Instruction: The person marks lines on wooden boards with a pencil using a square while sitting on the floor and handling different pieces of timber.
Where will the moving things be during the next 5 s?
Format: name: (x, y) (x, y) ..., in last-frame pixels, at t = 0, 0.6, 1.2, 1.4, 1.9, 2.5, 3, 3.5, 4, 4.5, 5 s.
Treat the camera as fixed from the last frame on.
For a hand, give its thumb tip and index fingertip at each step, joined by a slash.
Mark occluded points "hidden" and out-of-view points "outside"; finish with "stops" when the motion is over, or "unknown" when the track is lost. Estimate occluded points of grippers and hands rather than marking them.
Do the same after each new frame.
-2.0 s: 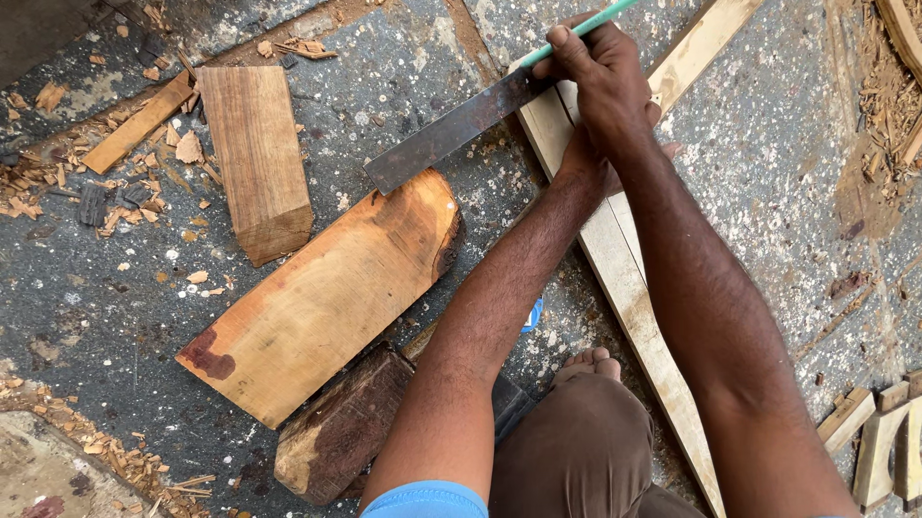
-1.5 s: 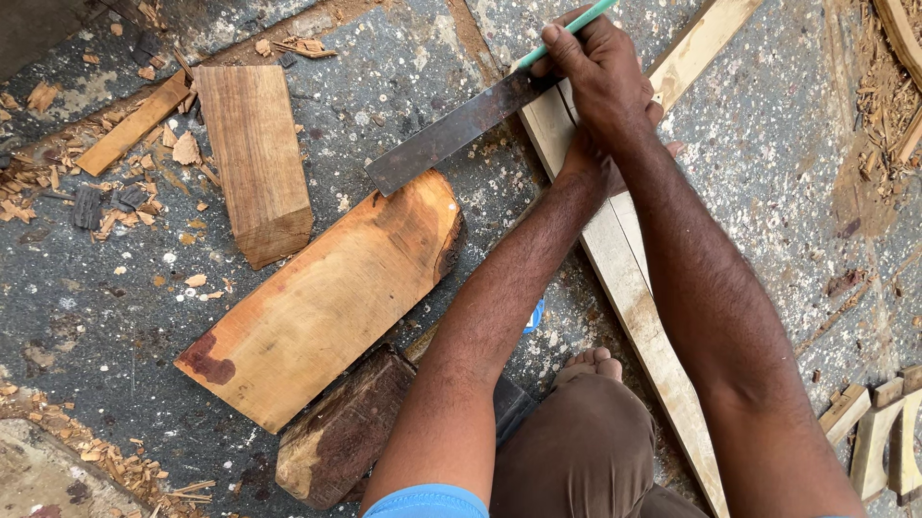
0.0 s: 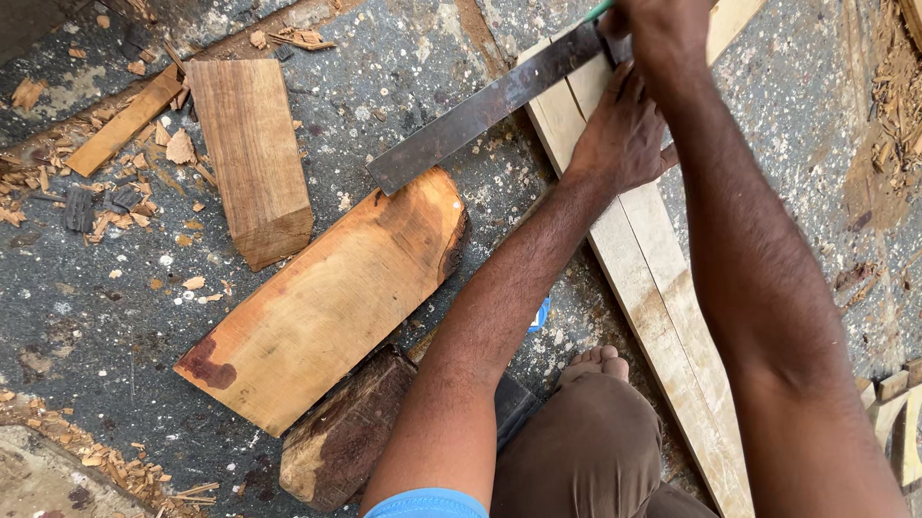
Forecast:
dark metal try square: (519, 86) (517, 98) (540, 16) (723, 78) (853, 504) outside outside outside outside outside outside
turquoise pencil: (598, 11) (714, 45) (822, 76) (858, 86) outside outside outside outside outside outside outside
left hand: (679, 143)/(664, 76) (679, 159)/(662, 87) (668, 174)/(628, 146) (652, 172)/(617, 144) (580, 161)/(575, 135) outside outside outside/(724, 512) (708, 510)/(721, 495) (706, 507)/(721, 497) (702, 506)/(713, 493)
right hand: outside/(603, 13) (637, 11)/(622, 25) (675, 20)/(681, 18) (835, 46)/(832, 44) outside outside outside outside outside outside outside

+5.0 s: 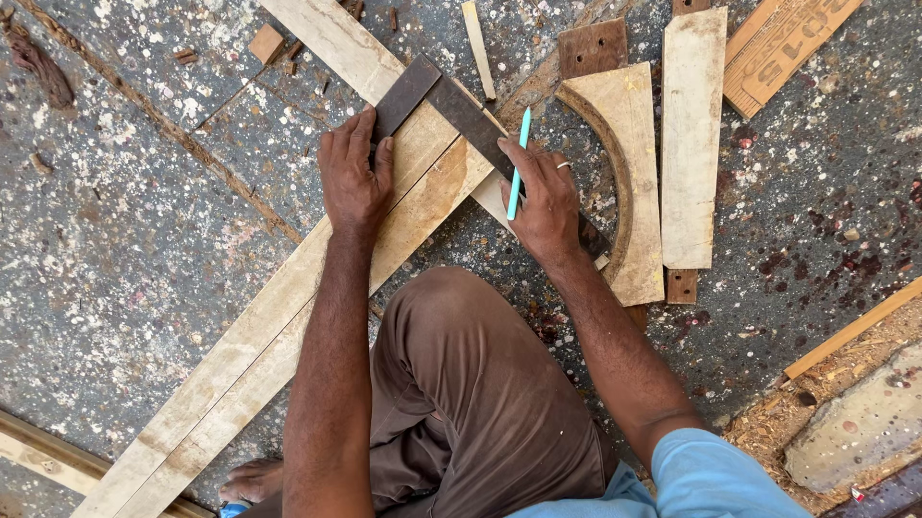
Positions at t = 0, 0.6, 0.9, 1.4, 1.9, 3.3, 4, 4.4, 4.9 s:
dark metal try square: (478, 127) (479, 128) (483, 127) (483, 124) (486, 124) (481, 119) (478, 125) (471, 125) (784, 135)
turquoise pencil: (519, 164) (519, 167) (550, 127) (495, 79) (551, 140) (551, 133) (576, 160) (532, 157) (790, 237)
left hand: (389, 139)/(369, 111) (388, 139)/(370, 109) (389, 136)/(370, 106) (393, 133)/(373, 104) (393, 130)/(372, 101) (390, 129)/(366, 100) (386, 131)/(362, 100) (382, 136)/(326, 98) (358, 363)/(298, 291)
right hand: (500, 183)/(509, 140) (502, 179)/(509, 141) (528, 122)/(525, 99) (476, 80)/(469, 66) (529, 139)/(530, 133) (528, 134)/(530, 133) (543, 158)/(540, 150) (512, 181)/(523, 133) (736, 228)/(785, 204)

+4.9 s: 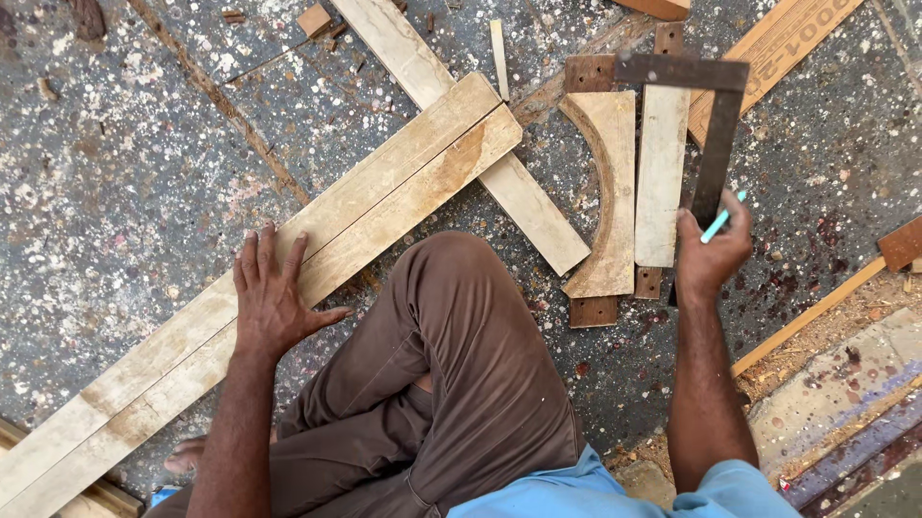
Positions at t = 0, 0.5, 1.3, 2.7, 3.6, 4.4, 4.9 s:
dark metal try square: (719, 137) (709, 180) (623, 234) stops
turquoise pencil: (722, 217) (703, 263) (559, 228) (534, 188) (515, 223) (501, 234) (512, 205)
short pale wooden plank: (435, 89) (435, 89) (435, 89) (418, 81) (361, 109) (314, 93) (357, 86)
left hand: (350, 317)/(303, 236) (332, 308)/(302, 230) (267, 350)/(211, 273) (267, 347)/(227, 268) (281, 358)/(237, 287) (281, 347)/(234, 280) (279, 346)/(236, 272)
right hand: (684, 212)/(718, 193) (673, 257)/(707, 244) (531, 227)/(538, 204) (512, 214)/(536, 169) (474, 245)/(495, 216) (452, 253)/(473, 221) (471, 237)/(488, 202)

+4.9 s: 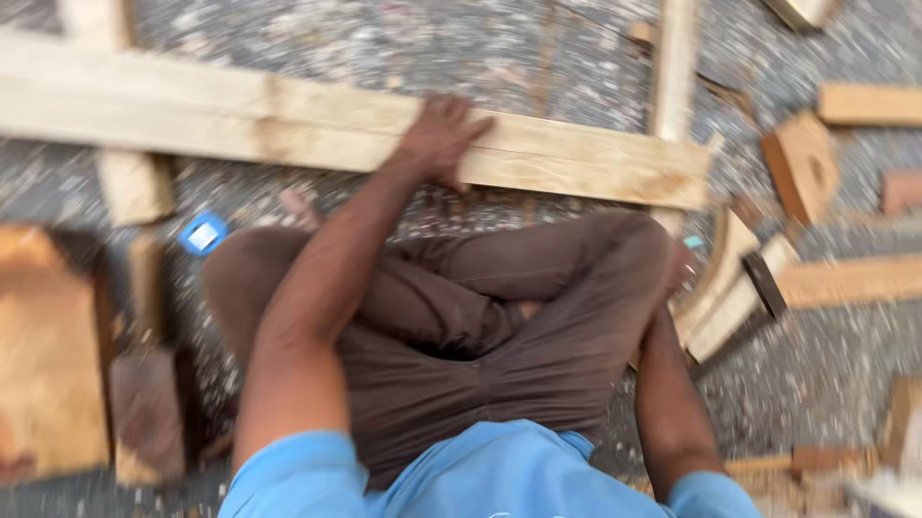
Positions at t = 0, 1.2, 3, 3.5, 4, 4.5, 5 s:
turquoise pencil: (693, 242) (733, 292) (798, 279) (741, 283) (700, 248) (691, 235) (689, 234)
short pale wooden plank: (673, 86) (735, 197) hidden (649, 77) (684, 132) (676, 106) (678, 105)
left hand: (464, 200)/(490, 119) (514, 206)/(561, 124) unknown
right hand: (636, 241)/(670, 227) (691, 290)/(747, 280) (772, 271)/(794, 252) (675, 306)/(724, 271) (641, 258)/(679, 246) (645, 249)/(678, 233) (652, 249)/(683, 231)

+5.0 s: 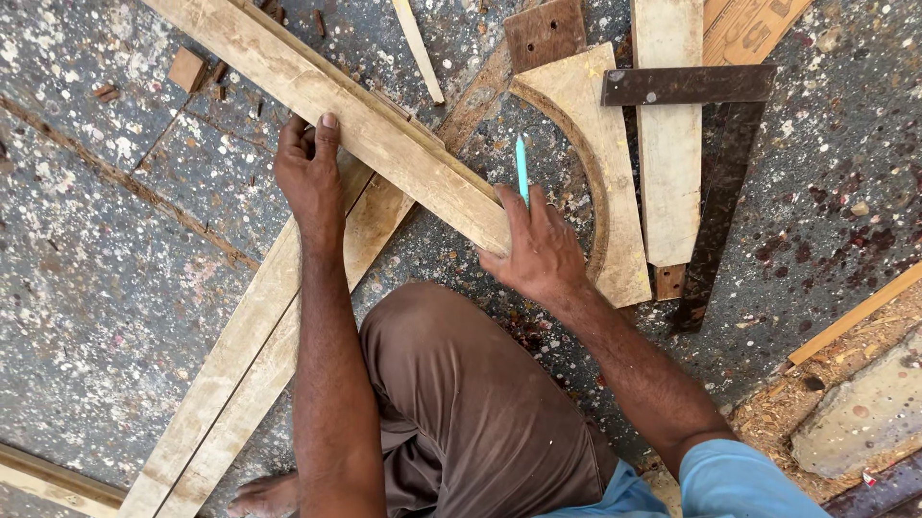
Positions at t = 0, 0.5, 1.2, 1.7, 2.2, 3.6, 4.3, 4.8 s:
short pale wooden plank: (324, 98) (320, 86) (327, 78) stops
left hand: (329, 118)/(319, 108) (331, 116)/(322, 110) (336, 112)/(328, 103) (337, 111)/(330, 103) stops
right hand: (483, 259)/(507, 183) (486, 251)/(507, 175) (488, 243)/(508, 167) stops

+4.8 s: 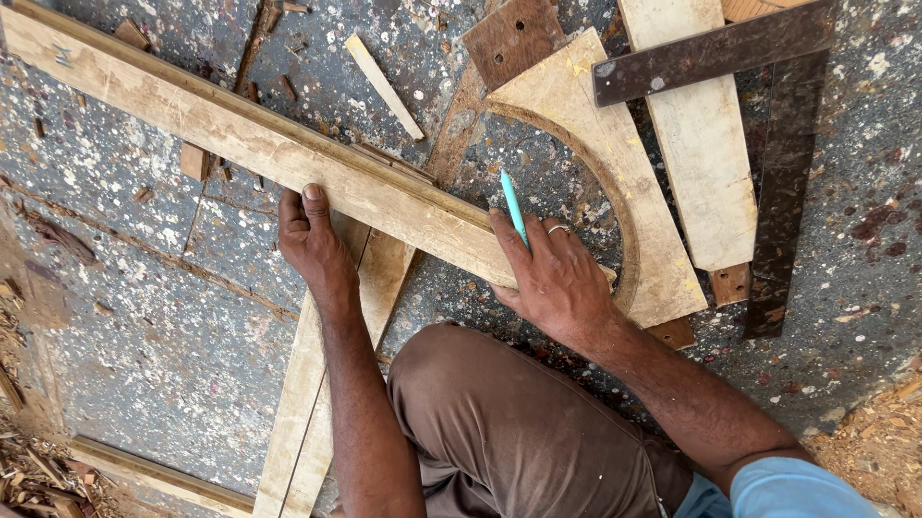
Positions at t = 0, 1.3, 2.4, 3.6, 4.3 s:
turquoise pencil: (513, 207) (521, 207) (472, 270) (372, 257) (365, 249)
short pale wooden plank: (295, 157) (307, 152) (319, 143) (346, 128) (341, 123)
left hand: (310, 187)/(315, 175) (323, 186)/(282, 178) (450, 221)/(321, 151) (400, 179)/(330, 142) (401, 179)/(335, 141)
right hand: (496, 294)/(499, 212) (503, 292)/(504, 210) (454, 282)/(438, 234) (365, 262)/(363, 243) (365, 261)/(361, 241)

